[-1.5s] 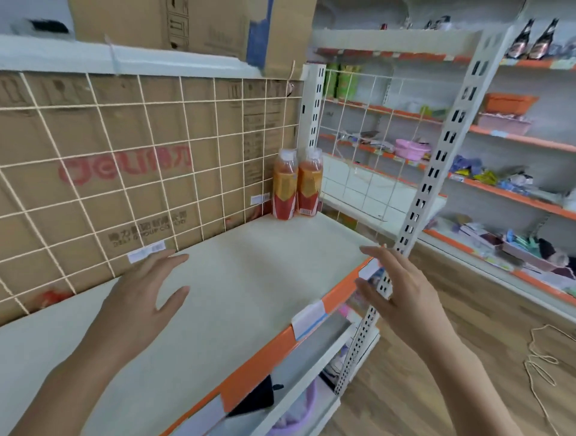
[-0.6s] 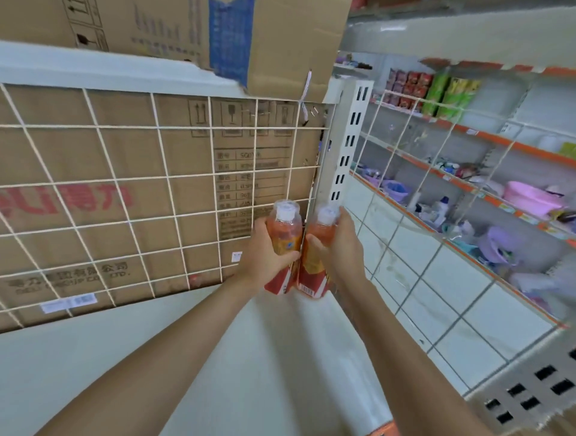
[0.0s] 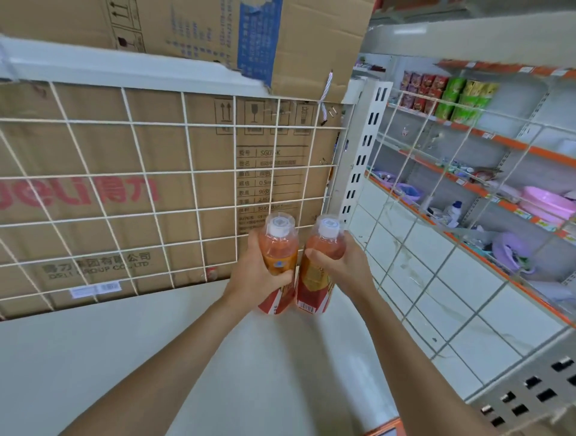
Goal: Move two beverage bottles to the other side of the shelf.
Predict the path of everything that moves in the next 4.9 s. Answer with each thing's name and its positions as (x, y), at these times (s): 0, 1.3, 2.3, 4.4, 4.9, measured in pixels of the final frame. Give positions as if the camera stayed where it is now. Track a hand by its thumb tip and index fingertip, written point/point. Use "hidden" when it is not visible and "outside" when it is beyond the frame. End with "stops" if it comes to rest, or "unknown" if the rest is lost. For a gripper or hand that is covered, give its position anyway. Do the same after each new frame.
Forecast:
orange drink bottle with white cap: (278, 263) outside hidden hidden hidden
orange drink bottle with white cap: (320, 265) outside hidden outside hidden
left hand: (295, 272)/(273, 231) outside unknown
right hand: (306, 253)/(322, 237) outside unknown

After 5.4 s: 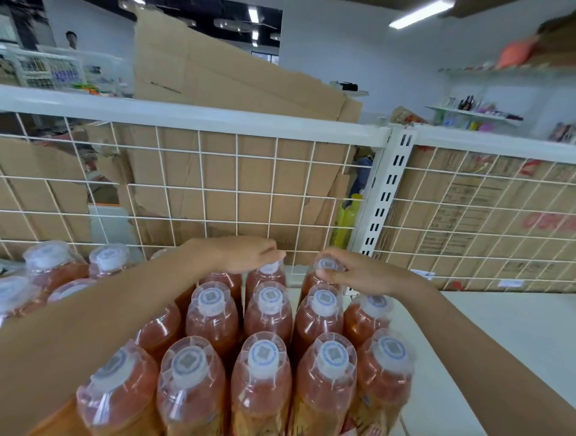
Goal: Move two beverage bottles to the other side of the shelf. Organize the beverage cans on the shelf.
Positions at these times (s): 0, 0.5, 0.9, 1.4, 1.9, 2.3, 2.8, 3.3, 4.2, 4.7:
left hand: (285, 253)/(273, 262) (260, 276)/(268, 247) (161, 381)/(181, 307) outside unknown
right hand: (313, 271)/(311, 259) (335, 277)/(339, 246) (350, 372)/(350, 320) outside outside outside outside outside outside outside

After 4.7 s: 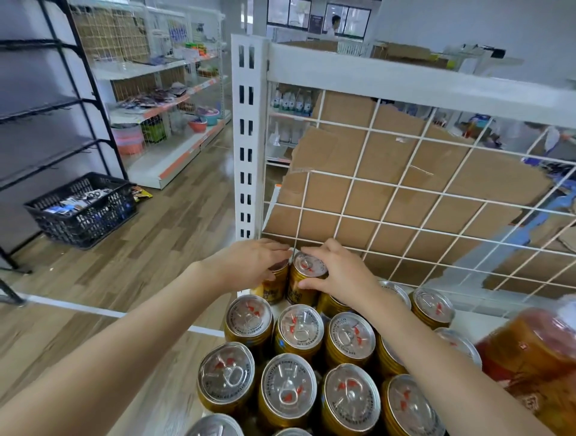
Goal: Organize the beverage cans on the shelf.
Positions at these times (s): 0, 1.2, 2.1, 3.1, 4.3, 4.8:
gold beverage can: (274, 279) (273, 277) (273, 267) stops
gold beverage can: (331, 306) (331, 306) (344, 295) (344, 284) stops
gold beverage can: (396, 295) (396, 295) (386, 303) (389, 289) stops
left hand: (279, 270)/(300, 242) (264, 270)/(299, 246) (343, 291)/(352, 261) (364, 286)/(364, 249) (361, 282)/(364, 243) (361, 283)/(357, 245)
right hand: (292, 282)/(297, 242) (302, 275)/(313, 242) (375, 293)/(372, 263) (381, 283)/(388, 252) (382, 283)/(395, 254) (381, 281)/(394, 255)

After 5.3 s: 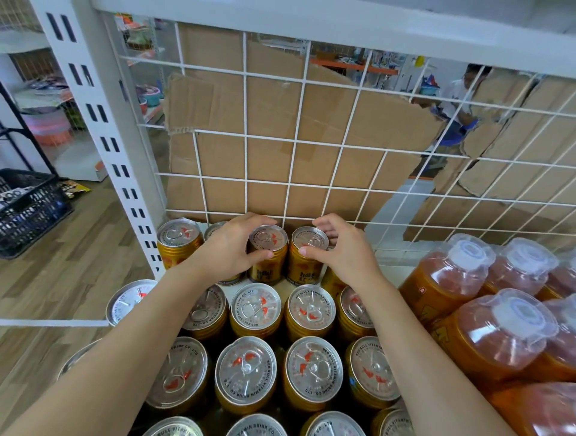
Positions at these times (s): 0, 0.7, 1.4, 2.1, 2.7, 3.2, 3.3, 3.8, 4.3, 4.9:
gold beverage can: (267, 253) (263, 241) stops
gold beverage can: (332, 282) (343, 267) (345, 259) (343, 258) (343, 257) (345, 253) stops
gold beverage can: (131, 303) (131, 303) (131, 303) (131, 303) (131, 303) (131, 303) (131, 303) (131, 303) (142, 306) (163, 287)
gold beverage can: (204, 312) (204, 312) (204, 312) (204, 312) (204, 312) (204, 312) (204, 312) (204, 312) (192, 312) (209, 289)
left hand: (272, 250)/(277, 217) (310, 255)/(324, 232) (307, 252)/(323, 234) (307, 252)/(323, 234) (307, 252)/(317, 238) (213, 280)/(220, 240) (176, 297)/(182, 254) (96, 367)/(118, 313) (154, 318)/(163, 267) (171, 284)/(172, 245)
right hand: (298, 248)/(311, 221) (329, 260)/(349, 233) (340, 253)/(353, 221) (333, 243)/(355, 228) (344, 231)/(363, 210) (334, 281)/(346, 230) (330, 298)/(339, 241) (251, 339)/(251, 276) (188, 320)/(182, 262) (200, 294)/(207, 237)

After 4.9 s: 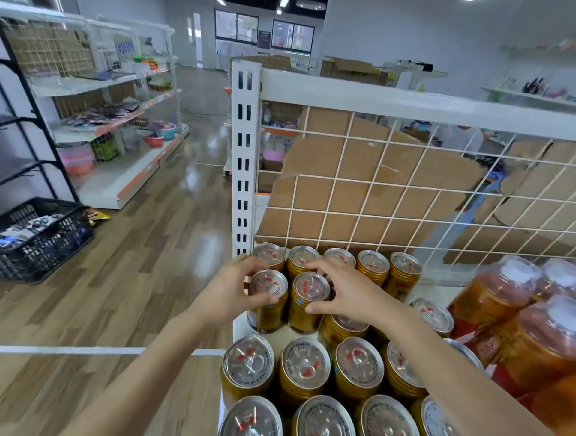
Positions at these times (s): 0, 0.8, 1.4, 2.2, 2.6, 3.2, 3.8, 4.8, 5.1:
gold beverage can: (267, 299) (268, 301) (273, 302) (272, 303) (273, 304) (281, 297) stops
gold beverage can: (308, 301) (309, 302) (312, 301) (312, 303) (312, 304) (328, 299) stops
gold beverage can: (340, 329) (340, 329) (340, 329) (340, 329) (340, 329) (344, 318) (346, 303) stops
gold beverage can: (397, 318) (397, 318) (397, 318) (397, 318) (397, 318) (392, 319) (391, 307) stops
left hand: (277, 296)/(273, 264) (278, 299)/(260, 268) (283, 305)/(268, 273) (271, 299)/(265, 271) (271, 302)/(265, 272) (348, 329)/(363, 295) (352, 305)/(363, 272) (361, 306)/(354, 268) (361, 305)/(354, 265)
right hand: (303, 305)/(300, 258) (300, 299)/(308, 268) (302, 295)/(310, 267) (301, 292)/(309, 266) (300, 295)/(311, 270) (372, 325)/(369, 287) (380, 304)/(380, 267) (380, 302)/(381, 270) (382, 303)/(382, 273)

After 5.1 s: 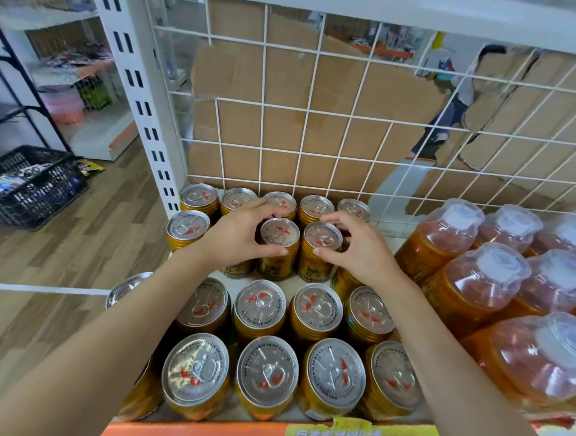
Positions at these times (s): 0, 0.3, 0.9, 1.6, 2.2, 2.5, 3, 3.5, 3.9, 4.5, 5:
gold beverage can: (278, 247) (278, 247) (278, 248) (269, 228) stops
gold beverage can: (346, 281) (346, 281) (346, 281) (369, 264) (360, 254) stops
left hand: (288, 250)/(290, 208) (289, 248)/(290, 210) (289, 250)/(290, 215) (334, 242)/(338, 217) (333, 240)/(337, 214) (333, 240)/(336, 214) (333, 241)/(337, 213) (333, 241)/(337, 214) (330, 229)/(333, 196) (145, 365)/(155, 306) (124, 331)/(135, 274)
right hand: (312, 249)/(318, 218) (313, 248)/(318, 218) (313, 250)/(316, 215) (362, 266)/(372, 225) (360, 249)/(370, 214) (365, 252)/(362, 212) (356, 243)/(368, 213) (357, 250)/(368, 216) (375, 259)/(378, 223) (351, 355)/(347, 311) (205, 331)/(199, 275)

